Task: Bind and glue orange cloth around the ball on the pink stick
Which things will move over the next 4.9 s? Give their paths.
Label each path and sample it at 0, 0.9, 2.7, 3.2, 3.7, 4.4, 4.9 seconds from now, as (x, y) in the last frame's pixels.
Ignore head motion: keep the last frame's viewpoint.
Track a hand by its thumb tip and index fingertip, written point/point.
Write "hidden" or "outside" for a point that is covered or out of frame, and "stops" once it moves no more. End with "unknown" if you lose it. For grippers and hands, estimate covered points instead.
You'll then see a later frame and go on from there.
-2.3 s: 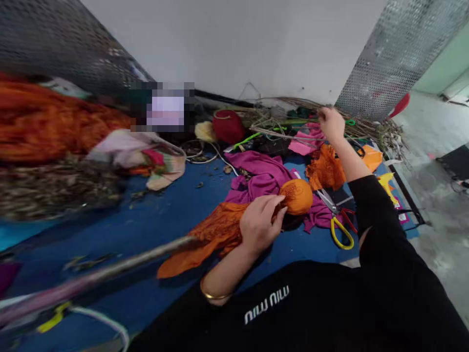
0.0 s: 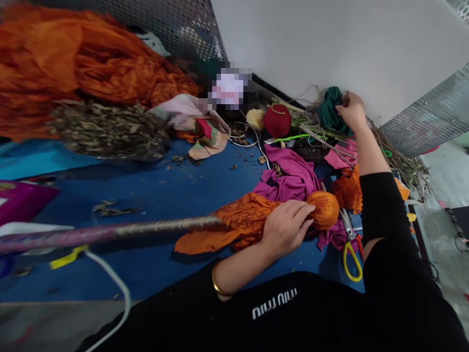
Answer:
dark green cloth: (333, 110) (329, 105) hidden (301, 103) stops
small pink cloth: (343, 154) (343, 154) (343, 154) (343, 154) (341, 162) (344, 165) (344, 165)
right hand: (339, 107)/(340, 103) (324, 120)/(323, 112) unknown

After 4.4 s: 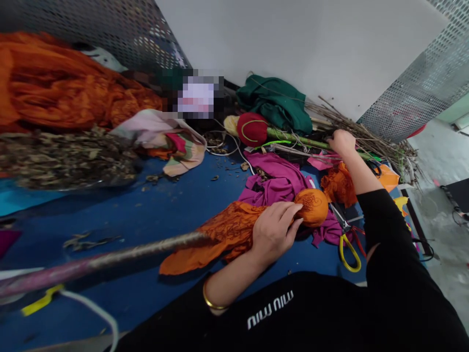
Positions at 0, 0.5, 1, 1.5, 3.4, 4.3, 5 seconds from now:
gray yarn ball: hidden hidden (341, 115) (402, 171) (401, 239) (447, 280) (330, 291)
left hand: (300, 216)/(301, 207) (301, 216)/(302, 207) (302, 215)/(303, 205) (305, 210)/(301, 197) (253, 207)/(252, 206) (272, 228)/(283, 208) (337, 286)/(328, 281)
right hand: (330, 140)/(333, 138) (327, 139)/(336, 132) (337, 109)/(338, 108) (409, 184)/(413, 146) (409, 248)/(407, 224) (452, 299)/(449, 262) (325, 301)/(327, 270)

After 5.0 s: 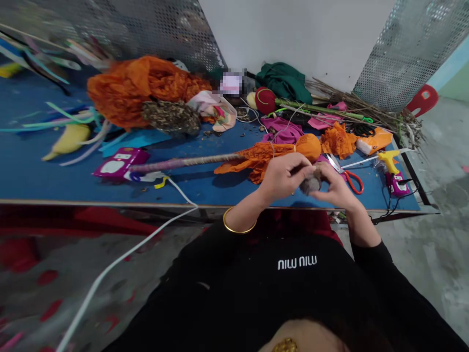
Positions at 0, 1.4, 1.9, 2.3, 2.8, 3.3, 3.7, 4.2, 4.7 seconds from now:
dark green cloth: (284, 82) (284, 82) (284, 82) (284, 82) (284, 82) (284, 82) (284, 82) (284, 82) (270, 71)
gray yarn ball: (311, 181) hidden outside outside (307, 121) (291, 134) (266, 78) (252, 84) hidden
left hand: (313, 169)/(310, 174) outside (329, 35)/(324, 66) (331, 27)/(317, 63) (309, 106)/(301, 119) (288, 116)/(287, 127) (280, 123)/(281, 126) (281, 126)/(283, 130) (282, 130)/(284, 134)

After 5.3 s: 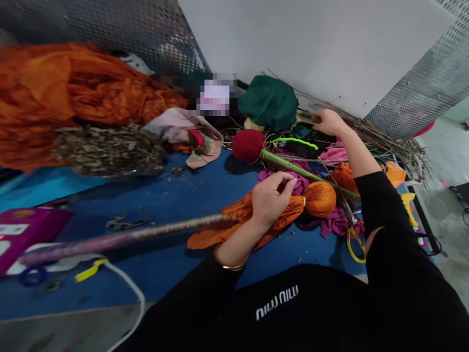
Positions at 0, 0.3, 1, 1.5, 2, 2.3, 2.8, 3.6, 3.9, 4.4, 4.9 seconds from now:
black cloth: (304, 145) (304, 145) (308, 145) (307, 142) (309, 128) (308, 132) (310, 143) (314, 117) (321, 120) stops
small pink cloth: (336, 153) (336, 153) (336, 153) (336, 153) (331, 133) (333, 139) (333, 139) (333, 139) (333, 139) (351, 125) (350, 130)
right hand: (314, 127)/(310, 122) (325, 144)/(315, 128) (334, 147)/(326, 143) (325, 148)/(322, 141) (329, 110)/(327, 106) (330, 125)/(327, 114) (327, 141)/(322, 141) (326, 110)/(323, 98) (338, 126)/(335, 124) (350, 135)/(344, 122) (341, 148)/(342, 137)

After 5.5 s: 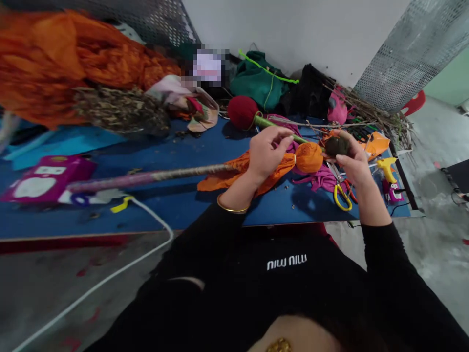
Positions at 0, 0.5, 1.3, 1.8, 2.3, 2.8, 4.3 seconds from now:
dark olive yarn ball: (336, 147) (314, 195) (312, 180) (295, 176) (295, 177) (295, 176) (333, 186)
left hand: (292, 139)/(294, 137) (314, 191)/(315, 187) (264, 153)/(261, 155) (261, 151)/(260, 154) (238, 144)/(237, 148) (226, 145)/(223, 134) (253, 182)/(248, 188)
right hand: (334, 153)/(332, 130) (306, 203)/(313, 168) (304, 184)/(304, 169) (296, 181)/(293, 165) (296, 180)/(294, 166) (295, 181)/(294, 166) (330, 185)/(332, 178)

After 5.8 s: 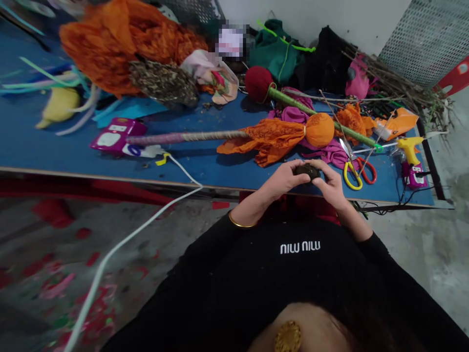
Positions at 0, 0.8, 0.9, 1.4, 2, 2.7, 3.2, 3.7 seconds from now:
dark olive yarn ball: (308, 171) (280, 159) (279, 160) (279, 161) (278, 161) stops
green stick with red ball: (306, 110) (306, 110) (308, 112) (311, 101) (334, 25) (322, 44) stops
thin gray stick: (331, 99) (331, 99) (331, 99) (331, 99) (331, 99) (331, 99) (320, 98) (321, 79)
left hand: (317, 178)/(310, 171) (288, 159)/(284, 156) (288, 159)/(283, 157) (286, 162)/(284, 157) (284, 163)/(284, 159) stops
right hand: (311, 180)/(306, 165) (362, 139)/(361, 135) (361, 137)/(359, 134) (358, 119)/(362, 115) (375, 49)/(379, 44) (361, 61)/(365, 52) (341, 103)/(339, 100) (344, 92)/(339, 87)

